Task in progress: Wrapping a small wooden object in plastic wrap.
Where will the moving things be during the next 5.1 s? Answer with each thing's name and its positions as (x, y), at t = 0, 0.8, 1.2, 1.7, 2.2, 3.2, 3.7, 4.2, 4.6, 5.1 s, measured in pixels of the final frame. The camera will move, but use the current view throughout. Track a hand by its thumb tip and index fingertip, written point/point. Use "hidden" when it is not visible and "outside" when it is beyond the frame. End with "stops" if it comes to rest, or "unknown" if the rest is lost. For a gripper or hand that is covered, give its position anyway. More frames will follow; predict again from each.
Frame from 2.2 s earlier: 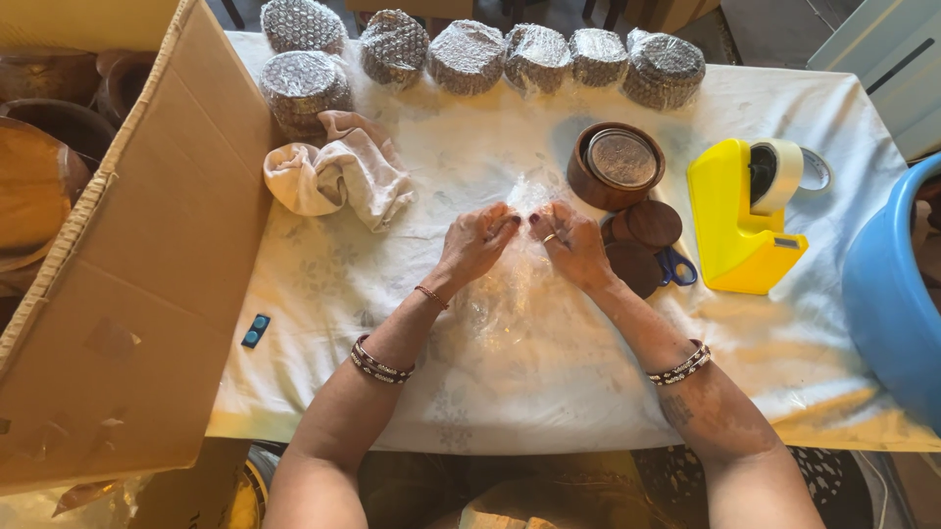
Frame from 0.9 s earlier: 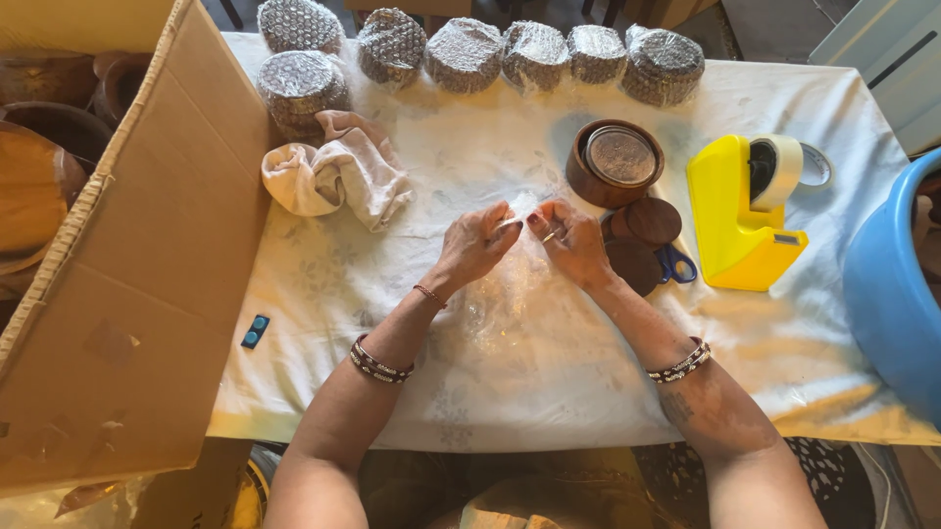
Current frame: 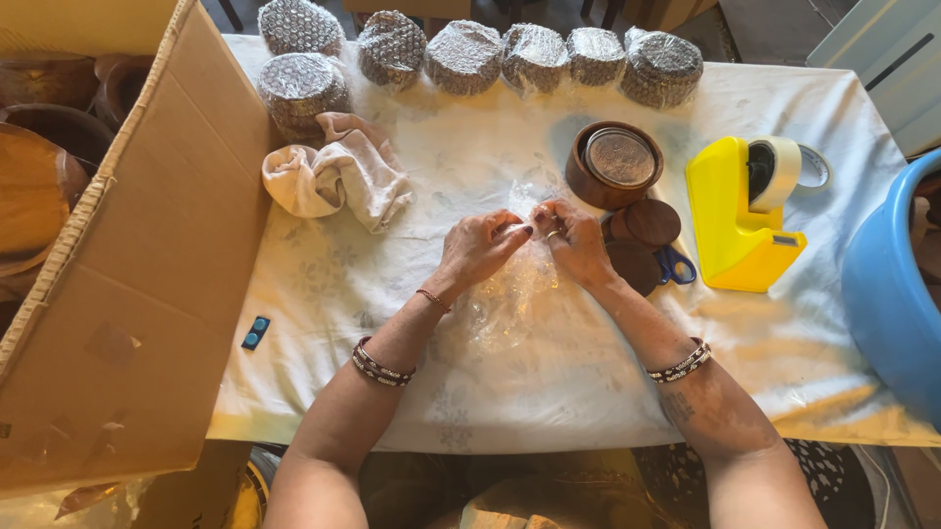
clear bubble wrap sheet: (512, 272) (506, 280) (510, 273) (509, 273) (507, 274) (509, 275) (507, 279) (498, 288) (497, 287) (504, 279)

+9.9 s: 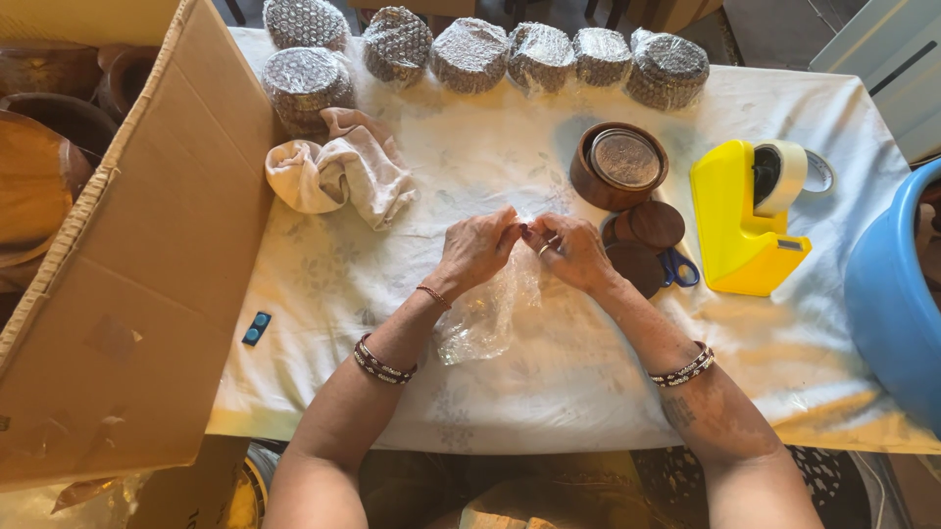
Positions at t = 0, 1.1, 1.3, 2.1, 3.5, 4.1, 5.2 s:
clear bubble wrap sheet: (497, 285) (505, 279) (502, 278) (511, 277) (509, 255) (520, 270) (527, 233)
left hand: (518, 226)/(508, 225) (518, 224)/(516, 210) (515, 225)/(517, 210) (524, 229)/(520, 204) (518, 205)/(511, 205) (521, 223)/(517, 217) (513, 207)/(511, 190)
right hand: (525, 234)/(537, 238) (531, 228)/(540, 217) (529, 233)/(540, 222) (543, 221)/(544, 220) (530, 225)/(546, 214) (548, 223)/(549, 212) (570, 194)/(573, 194)

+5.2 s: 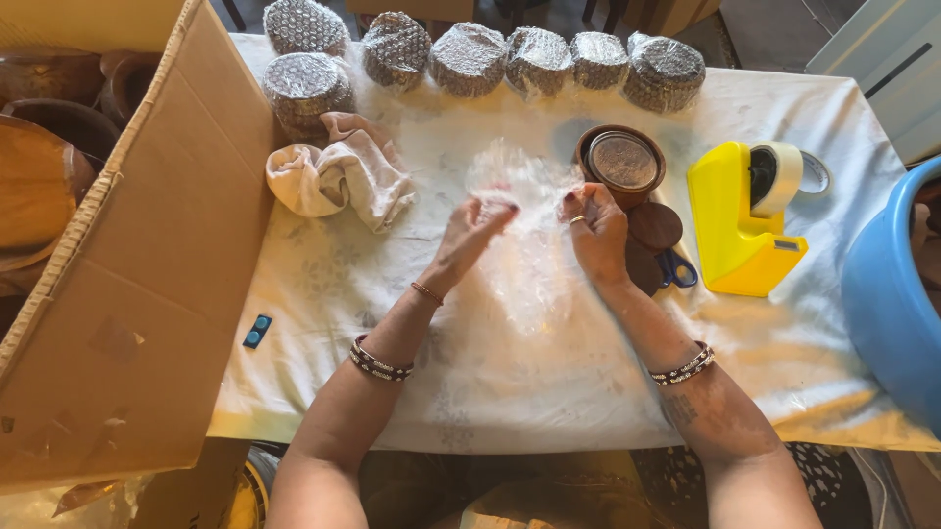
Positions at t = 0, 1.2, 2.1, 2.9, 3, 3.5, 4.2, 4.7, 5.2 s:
clear bubble wrap sheet: (525, 235) (496, 238) (484, 230) (495, 230) stops
left hand: (511, 210)/(509, 193) (521, 254)/(523, 231) (502, 238)/(498, 213) (540, 277)/(542, 210) (539, 279)/(540, 210) (519, 243)/(498, 197) (494, 236)/(492, 204) (519, 249)/(502, 208) (507, 237)/(495, 193)
right hand: (567, 196)/(571, 196) (553, 204)/(563, 208) (547, 225)/(562, 239) (531, 226)/(552, 180) (536, 225)/(543, 192) (569, 202)/(573, 192) (525, 241)/(530, 211) (552, 208)/(556, 192) (532, 230)/(545, 209)

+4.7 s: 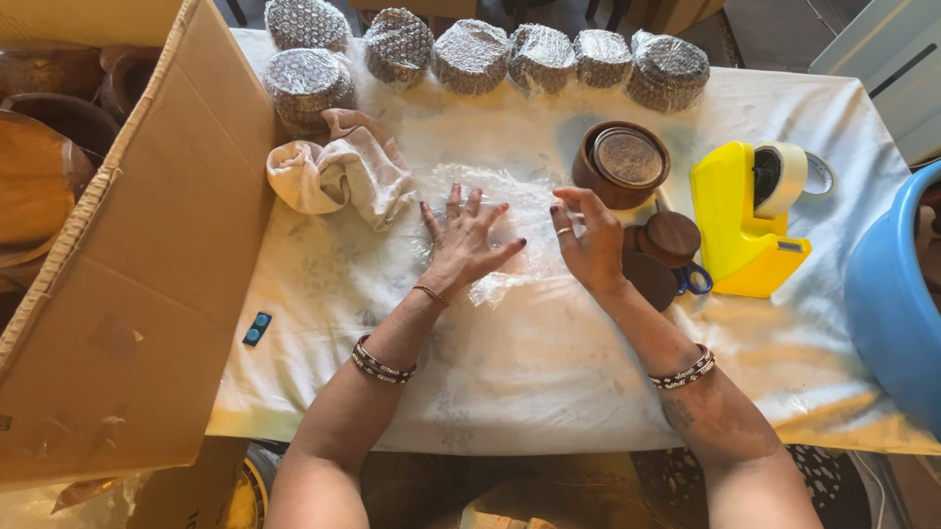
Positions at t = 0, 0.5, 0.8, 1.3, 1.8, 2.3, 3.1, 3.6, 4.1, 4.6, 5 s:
clear bubble wrap sheet: (497, 231) (503, 232) (503, 228) (506, 229) (521, 236) (525, 239) (521, 232) (513, 220) (491, 217) (483, 219) (477, 210)
left hand: (521, 247)/(505, 207) (509, 236)/(497, 191) (498, 223)/(494, 184) (504, 216)/(467, 162) (507, 199)/(450, 165) (514, 207)/(498, 184) (522, 226)/(501, 178) (488, 205)/(462, 168) (496, 202)/(495, 196) (523, 242)/(520, 218) (528, 262)/(514, 217)
right hand: (555, 206)/(559, 191) (535, 229)/(547, 208) (545, 219)/(549, 210) (553, 213)/(549, 211) (569, 198)/(561, 201) (565, 198)/(561, 205) (548, 209)/(545, 216) (556, 199)/(555, 211) (546, 212)/(555, 213) (544, 214)/(553, 213) (555, 203)/(568, 186)

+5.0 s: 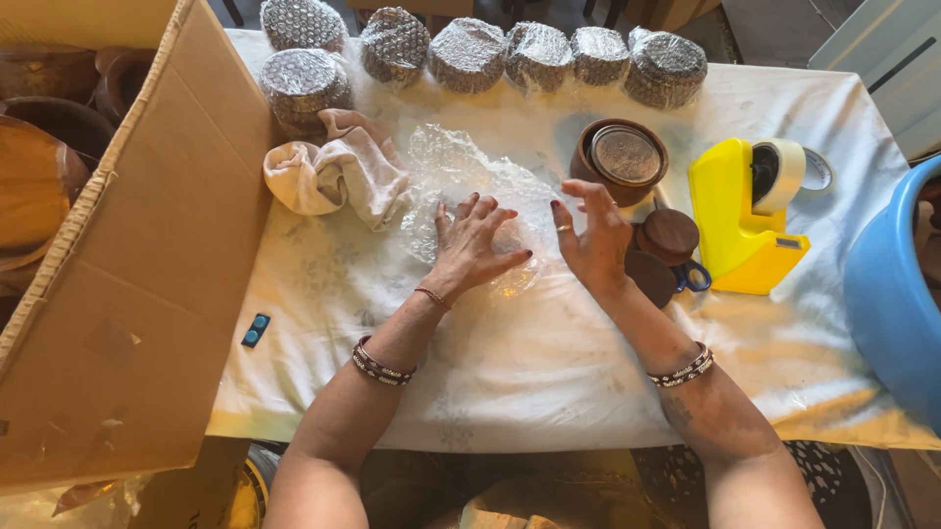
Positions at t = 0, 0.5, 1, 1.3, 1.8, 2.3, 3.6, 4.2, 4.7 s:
clear bubble wrap sheet: (476, 209) (488, 217) (488, 215) (491, 223) (491, 217) (494, 218) (498, 224) (499, 213) (488, 211)
stack of nested wooden bowls: (619, 162) (619, 162) (619, 162) (619, 162) (619, 162) (619, 162) (620, 161) (622, 158) (575, 194)
left hand: (528, 260)/(513, 215) (519, 237)/(510, 220) (528, 255)/(504, 195) (521, 256)/(494, 200) (517, 247)/(517, 213) (519, 252)/(523, 220) (518, 251)/(522, 221) (518, 250)/(522, 220) (520, 251)/(510, 207)
right hand: (554, 202)/(568, 184) (528, 237)/(528, 224) (516, 240)/(521, 205) (517, 246)/(519, 217) (535, 228)/(536, 209) (556, 216)/(569, 199) (578, 201)/(594, 168) (587, 197)/(606, 175) (557, 208)/(563, 211)

